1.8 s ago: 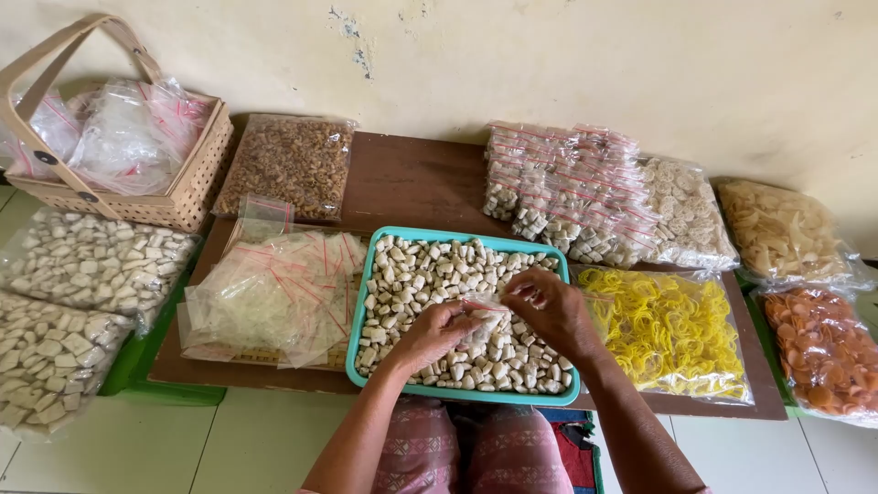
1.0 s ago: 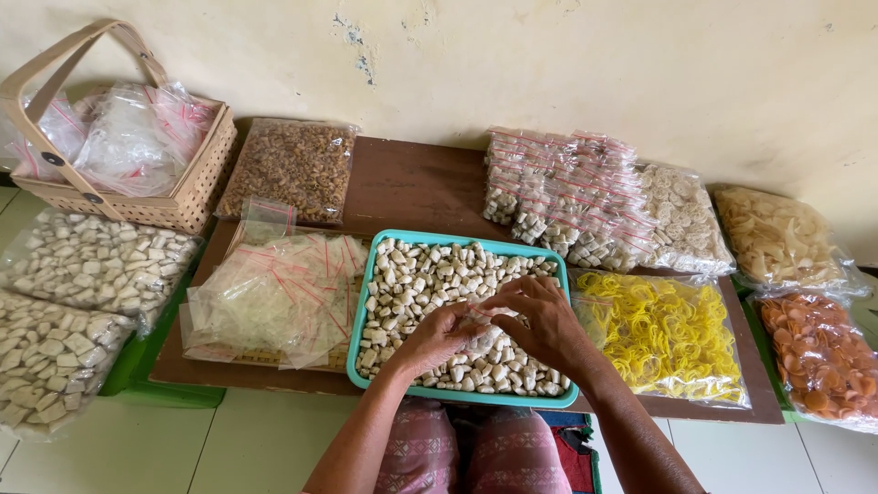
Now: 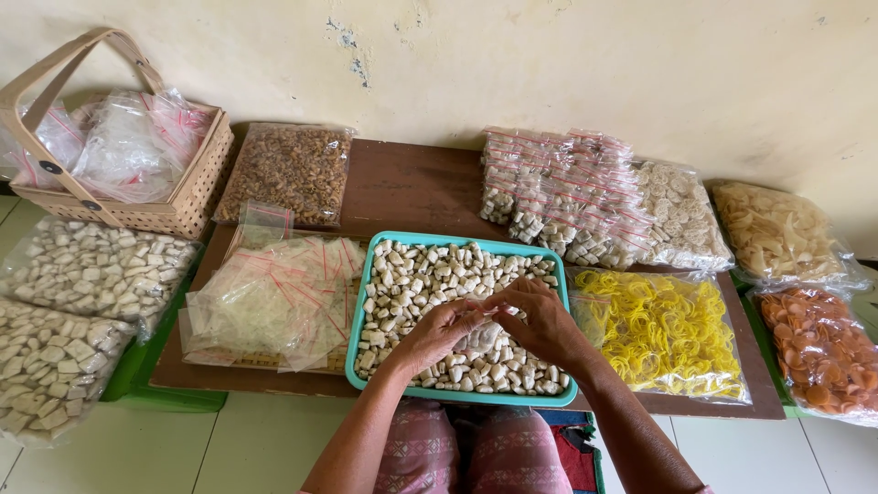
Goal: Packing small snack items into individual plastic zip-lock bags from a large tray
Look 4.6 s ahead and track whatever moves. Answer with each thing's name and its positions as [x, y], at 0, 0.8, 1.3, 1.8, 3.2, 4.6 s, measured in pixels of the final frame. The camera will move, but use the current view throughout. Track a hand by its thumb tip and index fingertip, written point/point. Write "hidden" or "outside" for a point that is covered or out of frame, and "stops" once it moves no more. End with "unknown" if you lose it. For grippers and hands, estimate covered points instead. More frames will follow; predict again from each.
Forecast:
small clear zip-lock bag of white snacks: [480, 331] [474, 312] [441, 299] [459, 312] [505, 189] [491, 201]
left hand: [481, 314]/[487, 317] [483, 308]/[483, 303] [438, 287]/[444, 284] [458, 300]/[464, 291] [460, 341]/[463, 311] [462, 341]/[475, 319]
right hand: [496, 317]/[485, 310] [510, 297]/[508, 281] [503, 316]/[491, 309] [485, 329]/[487, 322] [502, 194]/[501, 193] [498, 236]/[495, 222]

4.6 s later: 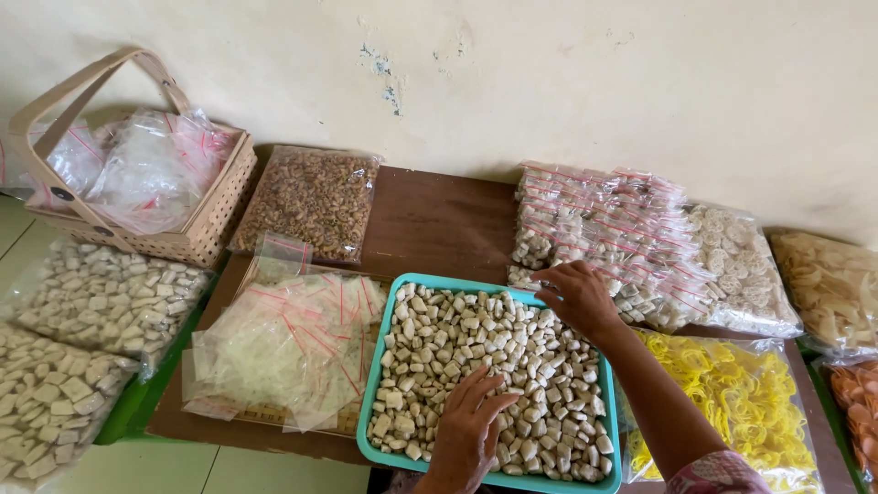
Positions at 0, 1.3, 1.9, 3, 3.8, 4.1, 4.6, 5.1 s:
left hand: [495, 421]/[512, 398] [530, 265]/[506, 224] [535, 267]/[506, 228] [307, 361]/[284, 329] [308, 358]/[292, 339] [302, 353]/[297, 313] [298, 347]/[298, 349] [300, 351]/[298, 341]
right hand: [539, 293]/[535, 276] [583, 243]/[579, 234] [584, 322]/[584, 308] [503, 399]/[506, 356] stops

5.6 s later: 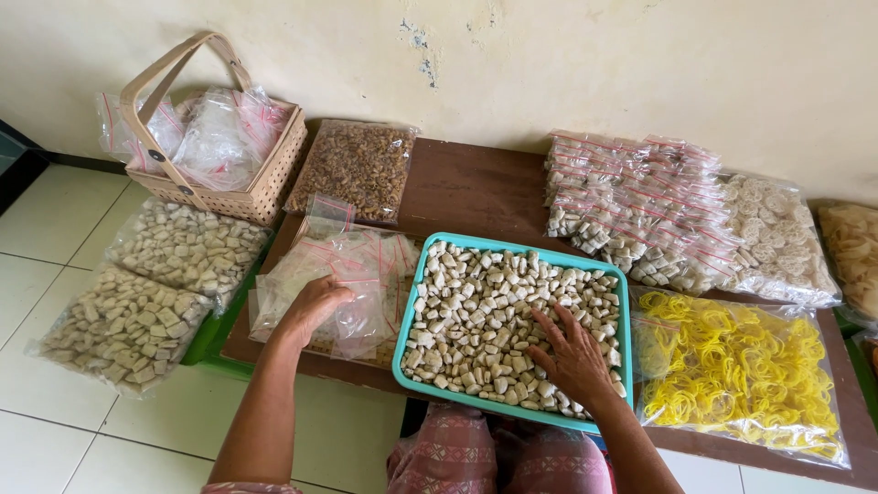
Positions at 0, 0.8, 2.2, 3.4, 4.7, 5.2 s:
small clear zip-lock bag with red strip: [358, 310] [495, 345] [522, 369] [487, 303] [514, 299] [513, 302]
left hand: [351, 294]/[348, 301] [513, 360]/[507, 335] [511, 370]/[520, 349] [469, 300]/[484, 299] [491, 296]/[502, 296] [492, 298]/[499, 302]
right hand: [529, 349]/[535, 311] [520, 341]/[522, 307] [537, 370]/[529, 371] [535, 339]/[523, 322] [557, 353]/[552, 313] [552, 341]/[543, 332]

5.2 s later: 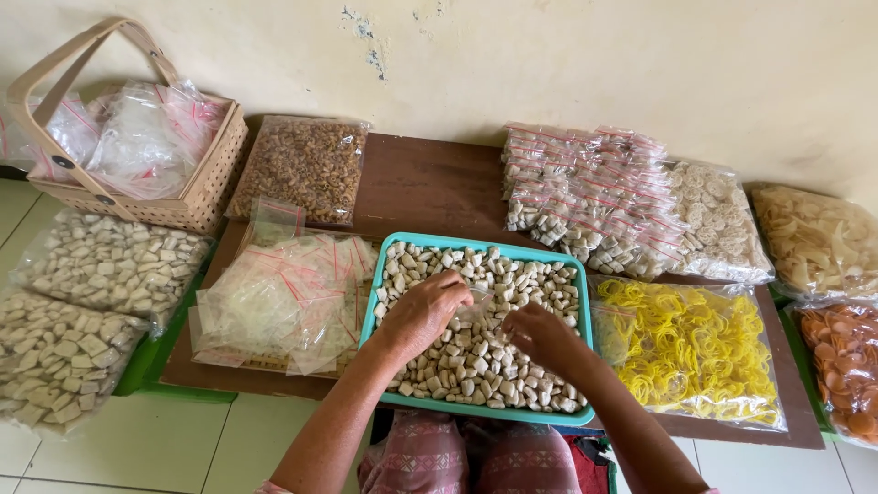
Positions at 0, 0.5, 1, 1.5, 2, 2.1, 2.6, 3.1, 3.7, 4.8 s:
small clear zip-lock bag with red strip: [473, 305] [486, 310] [487, 306] [484, 303] [477, 302] [478, 302] [481, 312] [481, 316] [502, 294] [503, 297]
left hand: [453, 302]/[460, 305] [462, 306]/[478, 306] [464, 305]/[481, 303] [465, 305]/[476, 304] [459, 301]/[465, 303] [456, 302]/[465, 304] [465, 311]/[473, 312] [473, 306]/[479, 306] [509, 318]/[504, 301] [505, 310]/[511, 297]
right hand: [513, 340]/[504, 331] [495, 296]/[486, 286] [511, 310]/[489, 281] [523, 288]/[504, 259] [512, 338]/[499, 320] [520, 324]/[507, 309] [502, 314]/[481, 282] [502, 317]/[496, 310] [524, 297]/[522, 279] [522, 300]/[523, 284]

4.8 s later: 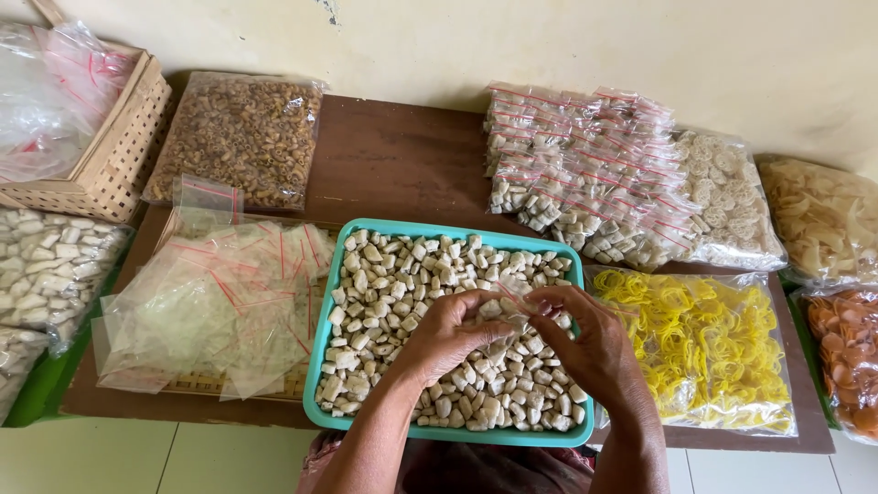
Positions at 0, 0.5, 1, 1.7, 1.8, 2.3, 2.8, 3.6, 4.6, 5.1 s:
small clear zip-lock bag with red strip: [505, 316] [505, 324] [497, 328] [449, 272] [455, 273] [492, 312] [483, 322] [485, 332] [484, 319] [481, 324]
left hand: [508, 336]/[514, 313] [505, 343]/[510, 304] [496, 322]/[507, 312] [442, 281]/[447, 261] [447, 286]/[450, 272] [482, 325]/[487, 296] [488, 331]/[493, 307] [475, 304]/[493, 268] [481, 338]/[485, 318] [486, 341]/[492, 305]
right hand: [529, 321]/[530, 300] [535, 322]/[526, 316] [524, 320]/[513, 316] [504, 354]/[500, 341] [498, 354]/[498, 348] [518, 308]/[535, 298] [493, 326]/[501, 306] [498, 319]/[494, 317] [497, 321]/[504, 307] [505, 323]/[492, 308]

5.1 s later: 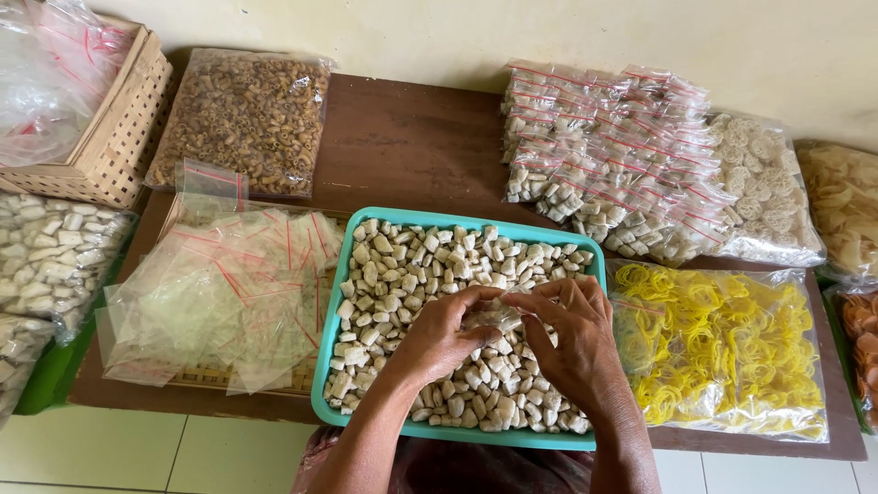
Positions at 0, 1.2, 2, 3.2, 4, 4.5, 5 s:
small clear zip-lock bag with red strip: [494, 320] [476, 283] [451, 274] [501, 323] [497, 329] stops
left hand: [498, 337]/[505, 299] [468, 269]/[481, 272] [441, 262]/[454, 254] [493, 306]/[503, 305] [501, 304]/[514, 302] [498, 306]/[513, 306] [494, 303]/[504, 304]
right hand: [519, 319]/[505, 304] [535, 319]/[518, 315] [519, 303]/[512, 287] [525, 310]/[521, 301] [518, 299]/[516, 291] [514, 306]/[514, 298] [508, 311]/[513, 306]

